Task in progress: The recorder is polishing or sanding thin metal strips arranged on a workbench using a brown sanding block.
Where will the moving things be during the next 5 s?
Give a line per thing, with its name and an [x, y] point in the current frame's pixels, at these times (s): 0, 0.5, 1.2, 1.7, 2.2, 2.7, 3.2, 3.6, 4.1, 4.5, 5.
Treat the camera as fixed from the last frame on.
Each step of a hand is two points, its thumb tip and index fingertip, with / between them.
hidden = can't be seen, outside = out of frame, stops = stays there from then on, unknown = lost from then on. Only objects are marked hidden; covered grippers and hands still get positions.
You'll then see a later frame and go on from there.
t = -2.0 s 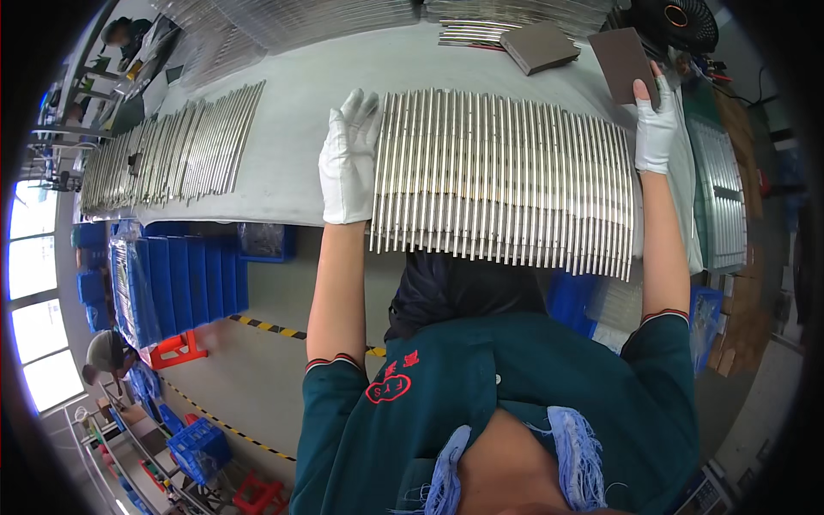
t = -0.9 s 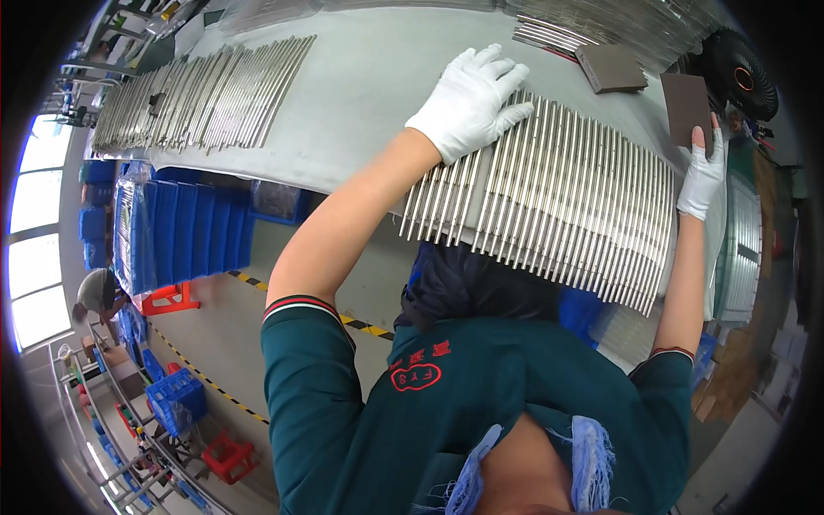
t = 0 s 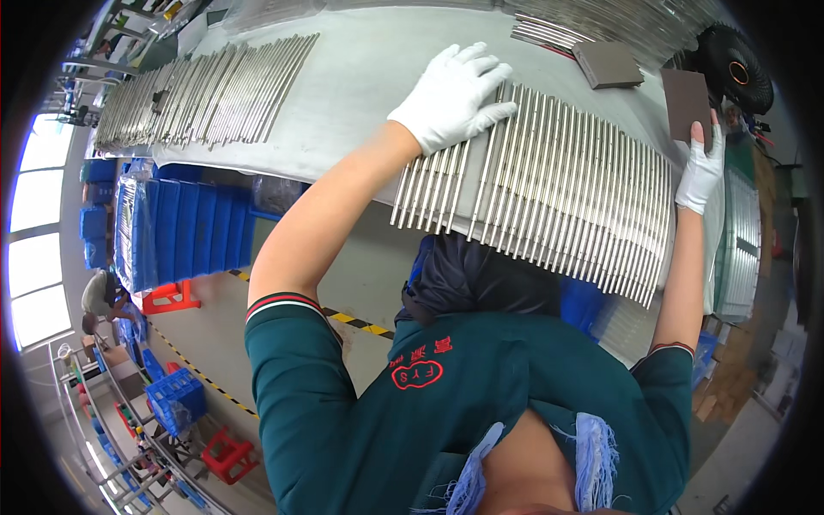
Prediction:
brown sanding block: [686, 104] [683, 104] [681, 104] [687, 105] [682, 109] [675, 105] [674, 105] [673, 104] [659, 97] [646, 159] [600, 219]
row of thin metal rods: [543, 189] [544, 187] [541, 187] [542, 187] [533, 195] [533, 194] [526, 191] [525, 188] [503, 174] stops
left hand: [513, 110]/[506, 68] [607, 155]/[614, 107] [573, 150]/[578, 101] [555, 132]/[558, 83] [639, 194]/[647, 157] [601, 189]/[615, 146] [594, 189]/[609, 143] [576, 180]/[586, 132] [566, 287]/[592, 232] [571, 271]/[597, 239] [575, 276]/[593, 238]
right hand: [696, 120]/[709, 110] [693, 118]/[706, 108] [690, 120]/[706, 108] [696, 119]/[713, 109] [690, 120]/[710, 113] [683, 115]/[701, 105] [682, 117]/[700, 107] [682, 117]/[702, 107] [667, 113]/[686, 99] [654, 184]/[672, 145] [617, 251]/[620, 207]

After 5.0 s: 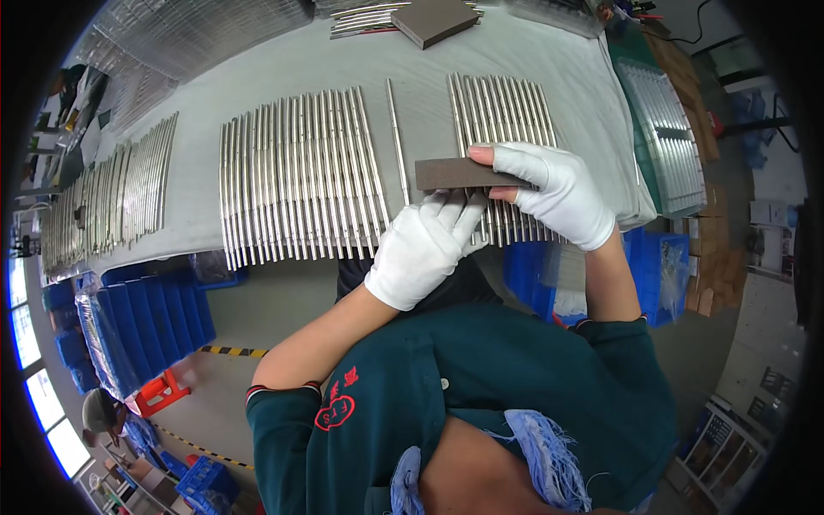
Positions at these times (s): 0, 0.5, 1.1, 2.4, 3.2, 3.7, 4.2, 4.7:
brown sanding block: [466, 174] [529, 163] [528, 14] [518, 7] [494, 9] [513, 9] stops
row of thin metal rods: [376, 170] [379, 168] [398, 167] [375, 165] [386, 168] [403, 166] stops
left hand: [474, 241]/[474, 196] [474, 239]/[478, 197] [468, 176]/[476, 131] [316, 164]/[263, 107] [277, 140]/[245, 132] [217, 131]/[228, 125] [187, 150]/[198, 137] [229, 149]/[241, 141]
right hand: [503, 199]/[481, 152] [558, 187]/[537, 139] [536, 16]/outside [529, 26]/outside [511, 26]/outside [522, 29]/[544, 4] [526, 28]/[549, 3] [528, 24]/[551, 1]

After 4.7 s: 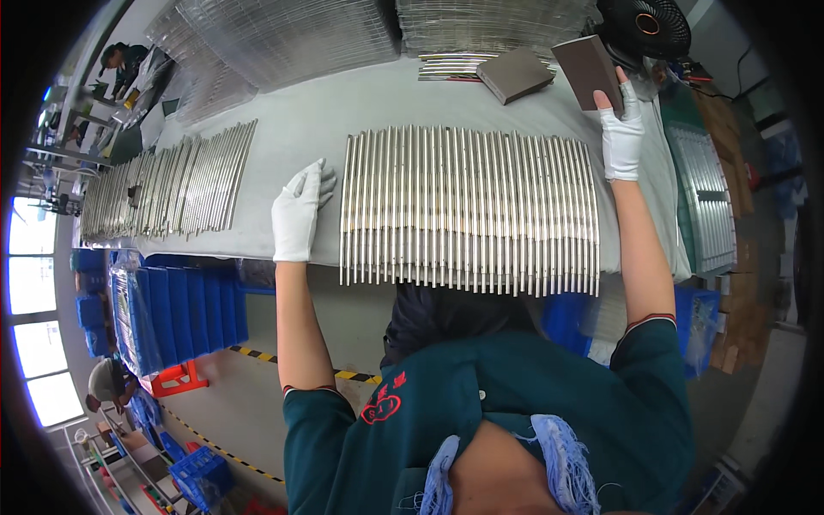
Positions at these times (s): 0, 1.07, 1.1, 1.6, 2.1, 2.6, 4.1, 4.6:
brown sanding block: [588, 72] [531, 104] [522, 118] [485, 174] [566, 79] [577, 79] [495, 181] [522, 185]
left hand: [313, 167]/[323, 161] [465, 297]/[467, 254] [467, 299]/[466, 256] [476, 298]/[475, 256] [471, 298]/[471, 254] [468, 300]/[474, 237] [510, 304]/[509, 261] [507, 304]/[507, 260]
right hand: [595, 90]/[616, 67] [551, 129]/[553, 87] [543, 139]/[540, 94] [512, 187]/[485, 146] [581, 102]/[598, 64] [586, 100]/[606, 73] [523, 200]/[497, 152] [552, 204]/[526, 158]

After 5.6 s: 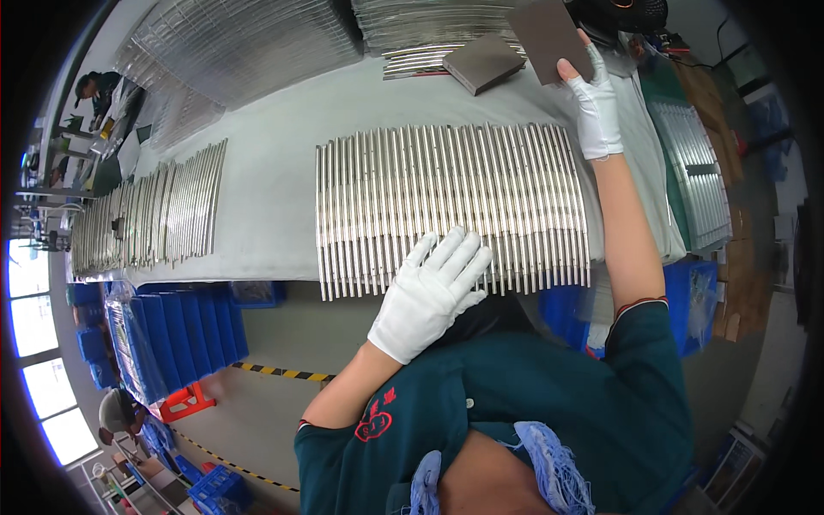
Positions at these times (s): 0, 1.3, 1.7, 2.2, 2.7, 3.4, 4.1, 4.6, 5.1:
left hand: [476, 298]/[485, 249] [404, 313]/[359, 242] [408, 301]/[370, 220] [430, 297]/[390, 214] [432, 310]/[401, 231] [414, 311]/[375, 237] [386, 304]/[337, 238] [468, 320]/[457, 238] [423, 308]/[387, 235]
right hand: [559, 61]/[575, 34] [565, 64]/[597, 39] [565, 65]/[595, 40] unknown

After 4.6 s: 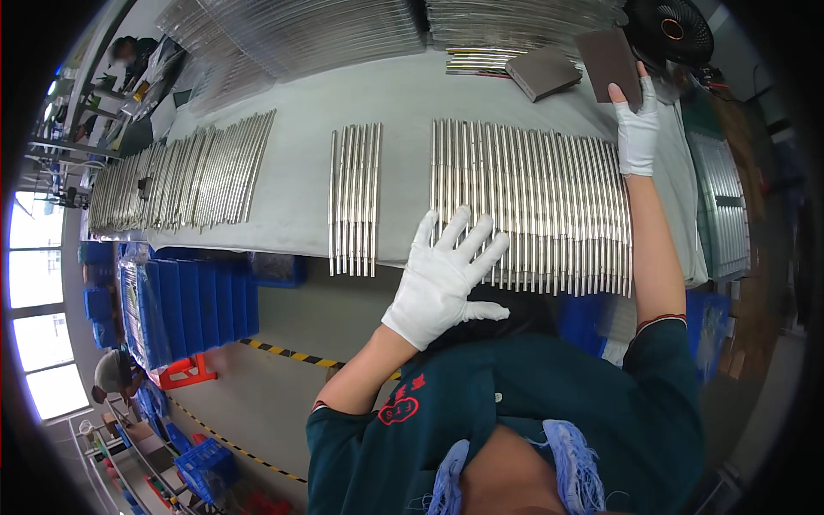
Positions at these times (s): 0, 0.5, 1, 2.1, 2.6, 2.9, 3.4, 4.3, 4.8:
row of thin metal rods: [502, 206] [500, 206] [499, 206] [484, 204] [491, 205] [493, 206] [490, 206] [479, 203] [472, 202]
left hand: [505, 318]/[504, 236] [461, 301]/[435, 225] [492, 308]/[489, 235] [470, 305]/[463, 229] [516, 314]/[530, 237] [516, 313]/[531, 238] [533, 317]/[554, 238] [520, 319]/[539, 244] [507, 301]/[500, 215]

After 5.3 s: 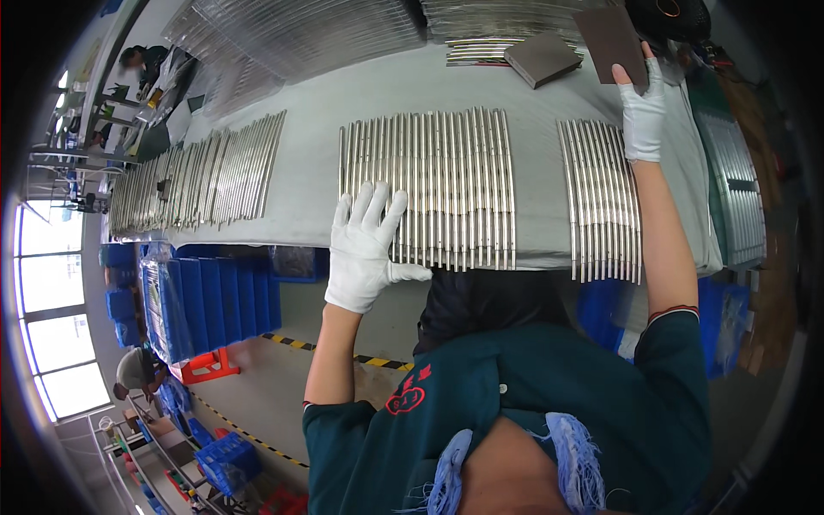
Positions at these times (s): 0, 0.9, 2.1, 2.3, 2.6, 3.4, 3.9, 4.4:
row of thin metal rods: [457, 191] [464, 188] [498, 185] [498, 184] [499, 188] [470, 182] [454, 188] [474, 183]
left hand: [435, 276]/[396, 191] [445, 282]/[417, 194] [570, 308]/[599, 239] [570, 307]/[600, 239] [526, 310]/[545, 237] [550, 282]/[556, 204] [542, 280]/[551, 218] [452, 278]/[435, 206]

